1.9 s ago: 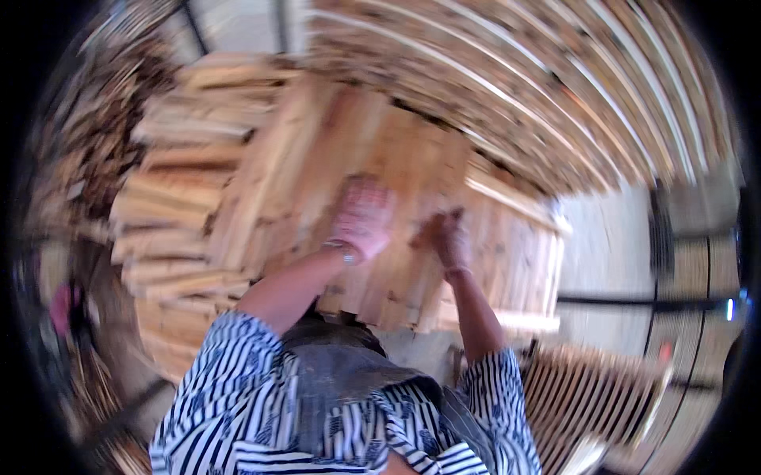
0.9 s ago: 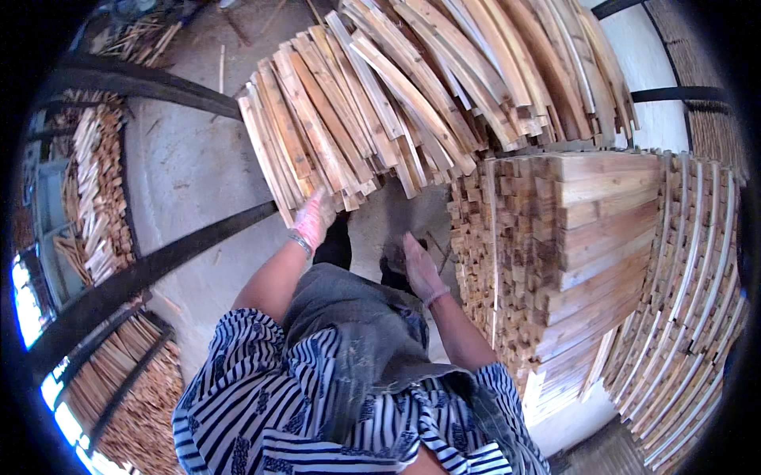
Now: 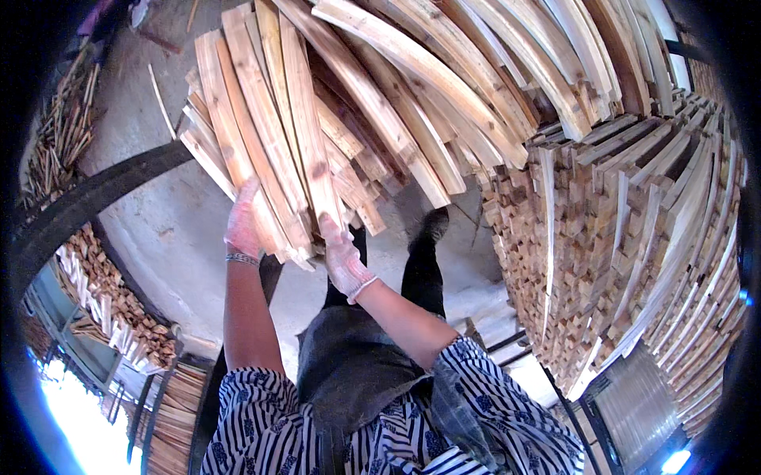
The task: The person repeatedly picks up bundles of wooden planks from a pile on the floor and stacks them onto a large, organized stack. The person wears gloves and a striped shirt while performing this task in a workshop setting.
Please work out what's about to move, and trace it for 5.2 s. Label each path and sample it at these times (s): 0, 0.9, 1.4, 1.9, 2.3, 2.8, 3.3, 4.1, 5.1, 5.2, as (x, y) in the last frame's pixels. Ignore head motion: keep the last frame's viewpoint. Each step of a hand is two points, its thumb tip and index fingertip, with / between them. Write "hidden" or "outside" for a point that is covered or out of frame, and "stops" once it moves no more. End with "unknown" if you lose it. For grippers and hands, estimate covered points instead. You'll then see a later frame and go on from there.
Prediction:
bundle of wooden planks: (271, 137) (282, 133) (336, 236) (332, 237) (314, 191) (657, 314) (617, 361) (608, 357) stops
left hand: (255, 182)/(271, 174) (288, 175)/(302, 167) (334, 309)/(336, 289) (306, 284)/(321, 269) (279, 313)/(297, 252) (650, 383)/(649, 333) (631, 362)/(625, 354) (623, 326)/(637, 301) (635, 290)/(647, 274) (640, 294)/(651, 277)
right hand: (329, 216)/(322, 226) (321, 156)/(360, 115) (384, 289)/(384, 276) (377, 264)/(368, 258) (406, 301)/(372, 242) (638, 378)/(636, 342) (619, 371)/(611, 364) (617, 369)/(615, 368) (625, 304)/(624, 298) (630, 316)/(631, 312)

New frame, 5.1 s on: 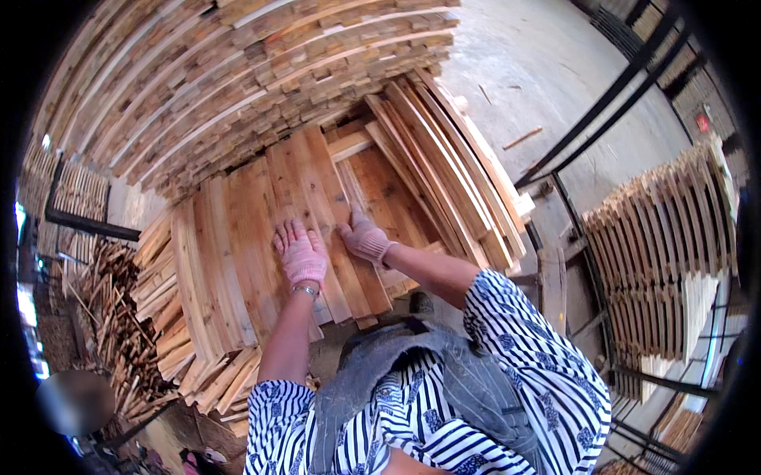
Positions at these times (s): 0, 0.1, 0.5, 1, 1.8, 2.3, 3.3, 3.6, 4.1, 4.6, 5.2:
bundle of wooden planks: (446, 176) (446, 176) (439, 170) (443, 173) (453, 174) (452, 163) (474, 168) (474, 168) (474, 168) (474, 168) (466, 166)
left hand: (311, 233)/(293, 221) (306, 231)/(289, 219) (426, 175)/(411, 184) (374, 185)/(371, 190) (330, 232)/(315, 216) (411, 180)/(426, 176) (325, 229)/(310, 215) (362, 215)/(340, 195) (371, 218)/(361, 197) (338, 196)/(347, 184) (324, 243)/(301, 227)
right hand: (338, 228)/(350, 209) (340, 223)/(354, 199) (444, 182)/(449, 150) (435, 187)/(439, 157) (352, 216)/(359, 191) (420, 183)/(423, 155) (380, 194)/(399, 181) (408, 188)/(412, 174) (399, 200)/(418, 175) (355, 198)/(369, 186) (457, 169)/(473, 136)

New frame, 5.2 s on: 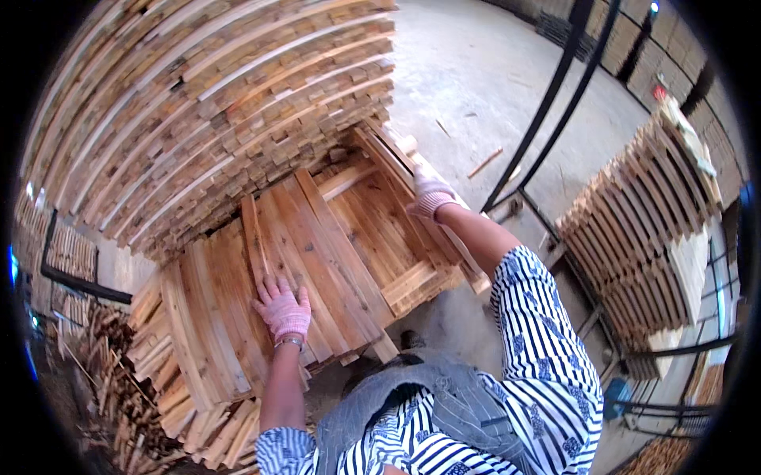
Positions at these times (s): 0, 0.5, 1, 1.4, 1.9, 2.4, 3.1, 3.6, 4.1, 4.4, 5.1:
bundle of wooden planks: (419, 199) (415, 204) (417, 199) (417, 199) (417, 199) (431, 211) (420, 207) hidden hidden hidden hidden
right hand: (412, 204)/(423, 171) (409, 196)/(412, 179) (364, 230)/(366, 212) (379, 254)/(376, 218) (373, 221)/(372, 197) (434, 215)/(427, 193) (397, 203)/(401, 184) (392, 191)/(406, 170) (371, 220)/(380, 200) (369, 173)/(372, 171) (350, 157)/(359, 152)

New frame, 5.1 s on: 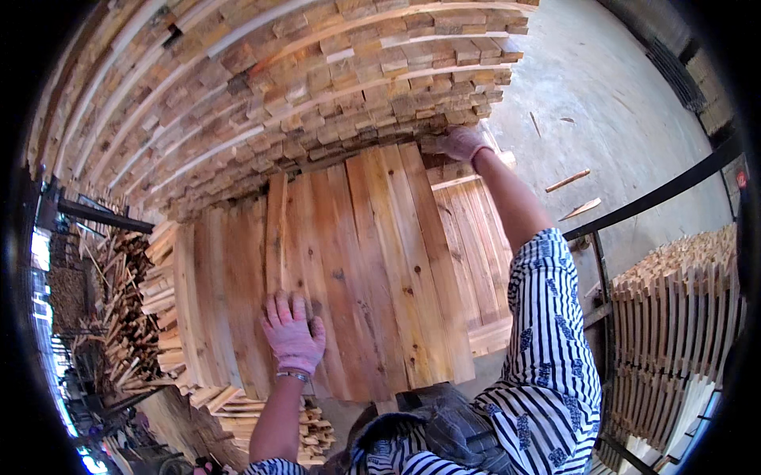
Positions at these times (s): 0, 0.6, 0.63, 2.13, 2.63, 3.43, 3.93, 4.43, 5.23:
bundle of narrow wooden planks: hidden (254, 468) (254, 468) (267, 458) (259, 460) (292, 463) (240, 466) (178, 403) (216, 213)
wide brown wooden plank: hidden hidden hidden (264, 446) (258, 447) (311, 450) (239, 458) (168, 425) (189, 226)
left hand: (316, 321)/(295, 294) (327, 308)/(304, 286) (328, 306)/(304, 285) (319, 451)/(323, 446) (288, 467)/(291, 452) (333, 471)/(349, 459) outside (222, 457)/(216, 431) (249, 264)/(217, 229)
right hand: (426, 147)/(438, 141) (516, 114)/(526, 112) (511, 117)/(528, 112) (287, 455)/(273, 436) (284, 457)/(271, 435) (316, 457)/(323, 449) outside/(253, 461) outside/(214, 443) (260, 279)/(299, 182)

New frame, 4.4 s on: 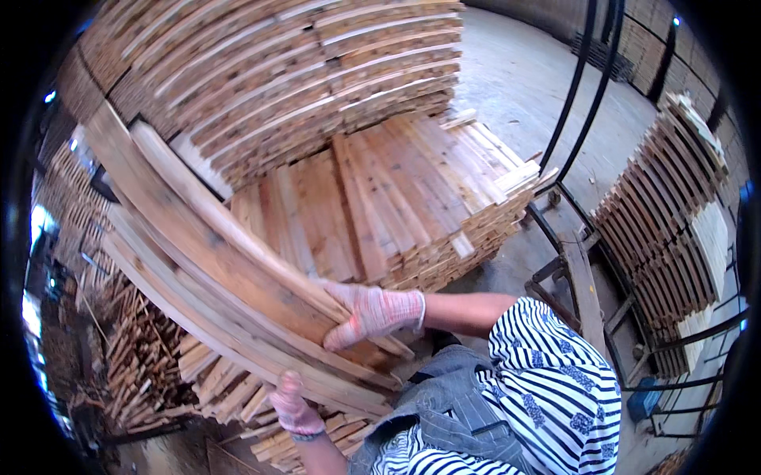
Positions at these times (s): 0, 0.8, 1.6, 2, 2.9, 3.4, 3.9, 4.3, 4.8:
bundle of narrow wooden planks: (244, 279) (335, 101) (336, 130) (326, 144) (329, 142) (337, 127) (378, 182) (371, 205) (364, 214)
wide brown wooden plank: (238, 267) (350, 80) (464, 124) (473, 165) (469, 153) (476, 158) stops
left hand: (285, 370)/(274, 353) (348, 136)/(318, 129) (337, 127)/(319, 129) (325, 132)/(314, 135) (327, 130)/(322, 135) (335, 123)/(333, 127) (364, 158)/(369, 164) (360, 178)/(362, 183) (354, 186)/(357, 189)
right hand: (329, 352)/(295, 296) (359, 137)/(377, 96) (460, 123)/(461, 120) (458, 151)/(470, 148) (463, 154)/(468, 141) (342, 140)/(348, 123) (432, 166)/(437, 163) (454, 150)/(453, 142) (493, 141)/(495, 141)

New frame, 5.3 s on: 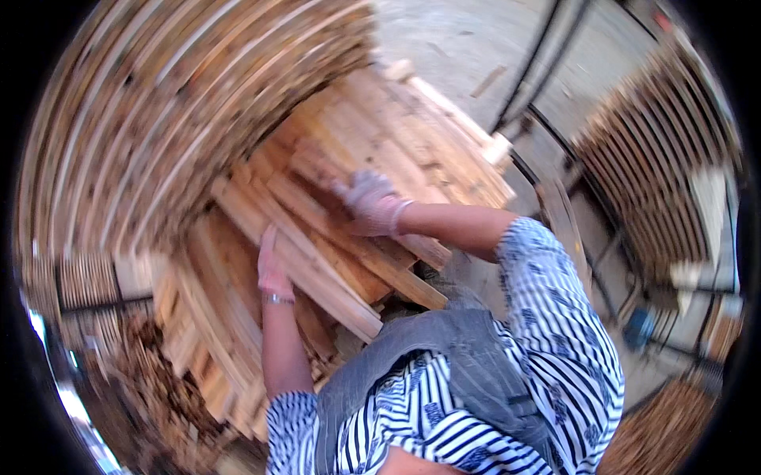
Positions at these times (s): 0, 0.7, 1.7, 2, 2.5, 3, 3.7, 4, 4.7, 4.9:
bundle of narrow wooden planks: (297, 255) (292, 258) (330, 223) (346, 225) (349, 218) (349, 218) (296, 253) (295, 251) (225, 339) (227, 349)
thin wooden strip: hidden hidden hidden (375, 192) (375, 192) (375, 192) (370, 183) (407, 193) (434, 231) (447, 234)
left hand: (271, 229)/(279, 221) (264, 233)/(275, 221) (272, 192)/(282, 172) (317, 178)/(322, 175) (326, 188)/(336, 189) (331, 190)/(339, 192) (293, 238)/(269, 234) (294, 231)/(281, 227) (202, 337)/(202, 322) (200, 357)/(202, 340)
right hand: (354, 212)/(346, 189) (442, 118)/(438, 106) (317, 193)/(314, 179) (380, 168)/(372, 140) (449, 78)/(451, 68) (434, 87)/(439, 75) (352, 174)/(349, 147) (404, 156)/(389, 162) (454, 214)/(454, 207) (468, 224)/(466, 219)

